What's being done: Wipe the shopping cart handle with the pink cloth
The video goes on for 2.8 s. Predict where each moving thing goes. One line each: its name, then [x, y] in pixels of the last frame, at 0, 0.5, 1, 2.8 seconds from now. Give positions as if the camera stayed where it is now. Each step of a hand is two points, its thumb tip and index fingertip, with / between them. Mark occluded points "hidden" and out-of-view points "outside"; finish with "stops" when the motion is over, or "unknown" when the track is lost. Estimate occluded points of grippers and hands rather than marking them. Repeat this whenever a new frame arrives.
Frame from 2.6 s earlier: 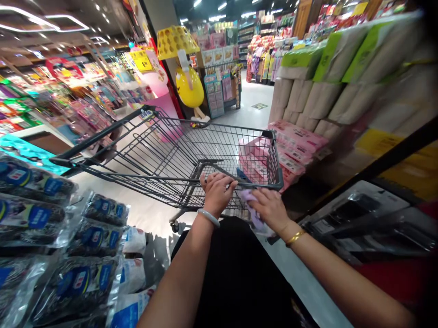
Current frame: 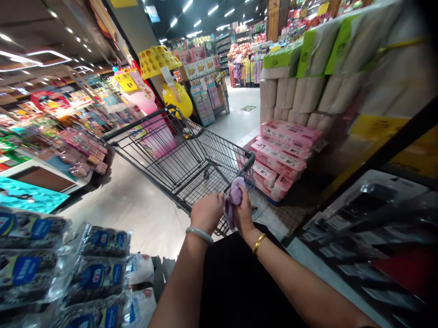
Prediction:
black wire shopping cart: [188, 169] [189, 165] [186, 169] [170, 181]
left hand: [222, 193]/[220, 204] [220, 196]/[217, 199] [213, 201]/[208, 212] [215, 202]/[207, 209]

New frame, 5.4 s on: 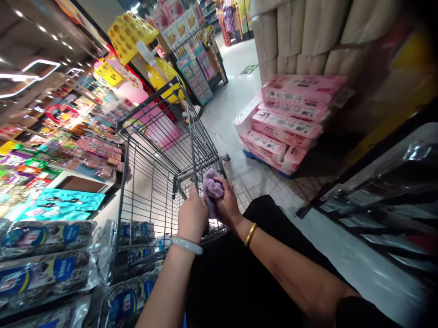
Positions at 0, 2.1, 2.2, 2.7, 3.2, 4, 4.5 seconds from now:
black wire shopping cart: [168, 182] [178, 164] [177, 164] [175, 165] [175, 161] [175, 162] hidden
pinkish-purple cloth: [213, 190] [220, 183] [212, 176] [214, 170] [214, 169] [218, 169] [210, 162]
left hand: [201, 198]/[196, 189] [205, 163]/[203, 171] [205, 162]/[203, 171] [201, 162]/[201, 170] stops
right hand: [214, 194]/[214, 182] [215, 178]/[216, 171] [209, 174]/[210, 165] [212, 169]/[214, 160] [213, 170]/[213, 161] [217, 168]/[218, 160] [210, 165]/[210, 156]

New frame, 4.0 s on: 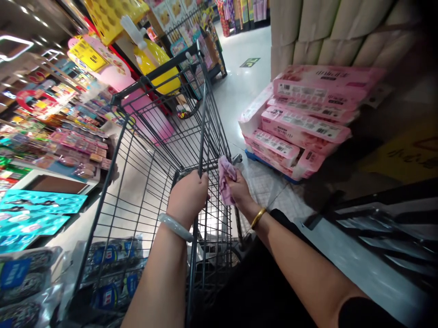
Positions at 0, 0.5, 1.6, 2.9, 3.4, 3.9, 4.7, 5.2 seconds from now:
black wire shopping cart: [170, 173] hidden [167, 174] [166, 164] [172, 154] [175, 150] [168, 150] [168, 159]
pinkish-purple cloth: [226, 178] [217, 170] [218, 173] [209, 187] [223, 192] [220, 201] [188, 198] [190, 195]
right hand: [225, 177]/[225, 166] [217, 175]/[217, 163] [217, 180]/[217, 168] [209, 194]/[209, 179] [219, 195]/[220, 184] [217, 202]/[217, 191] [195, 207]/[191, 193] [194, 199]/[189, 188]

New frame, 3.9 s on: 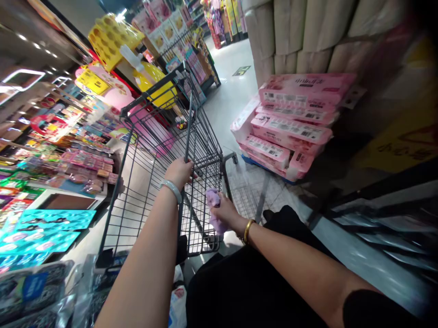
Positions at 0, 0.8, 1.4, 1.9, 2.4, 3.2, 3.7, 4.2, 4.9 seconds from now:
black wire shopping cart: [170, 164] [163, 165] [164, 173] [165, 174] [170, 175] [160, 184] [155, 188] [156, 192] [155, 202]
pinkish-purple cloth: [215, 208] [185, 207] [186, 203] [190, 196] [205, 185] [184, 180] [182, 189] [206, 184] [209, 205]
left hand: [194, 163]/[194, 163] [182, 173]/[181, 176] [174, 189]/[172, 192] [156, 214]/[154, 213] [167, 192]/[162, 195] [149, 207]/[153, 213] [139, 212]/[145, 217] [130, 214]/[137, 220] [183, 186]/[197, 188]
right hand: [211, 208]/[212, 198] [191, 215]/[186, 202] [190, 207]/[185, 197] [197, 196]/[192, 187] [205, 190]/[202, 182] [186, 187]/[183, 181] [190, 194]/[182, 187] [213, 196]/[199, 189] [215, 209]/[203, 205]

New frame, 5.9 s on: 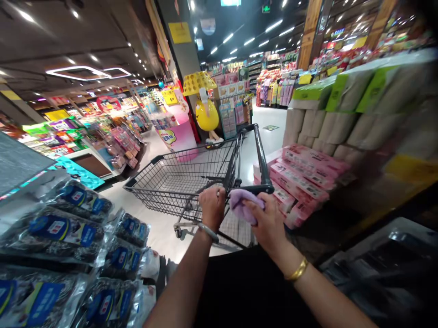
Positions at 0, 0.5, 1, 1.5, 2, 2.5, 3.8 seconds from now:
black wire shopping cart: [202, 182] [196, 187] [185, 193] [191, 198] [196, 199] [195, 206] [181, 202]
pinkish-purple cloth: [244, 204] [265, 188] [244, 223] [255, 213] [235, 231] [244, 209] [255, 187]
left hand: [223, 189]/[226, 194] [228, 199]/[235, 212] [240, 246]/[236, 239] [221, 266]/[227, 254] [216, 266]/[218, 253] [183, 283]/[184, 255] [203, 225]/[193, 219]
right hand: [261, 209]/[247, 200] [274, 203]/[260, 191] [258, 225]/[245, 224] [261, 226]/[247, 218] [243, 236]/[233, 239] [250, 218]/[241, 209] [253, 205]/[251, 190]

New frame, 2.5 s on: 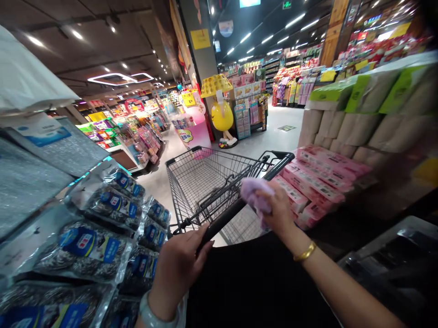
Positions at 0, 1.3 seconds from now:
black wire shopping cart: [218, 190] [205, 187]
pinkish-purple cloth: [257, 195] [267, 179]
left hand: [210, 241]/[209, 224] [223, 205]/[214, 201]
right hand: [262, 203]/[255, 194] [264, 194]/[263, 182]

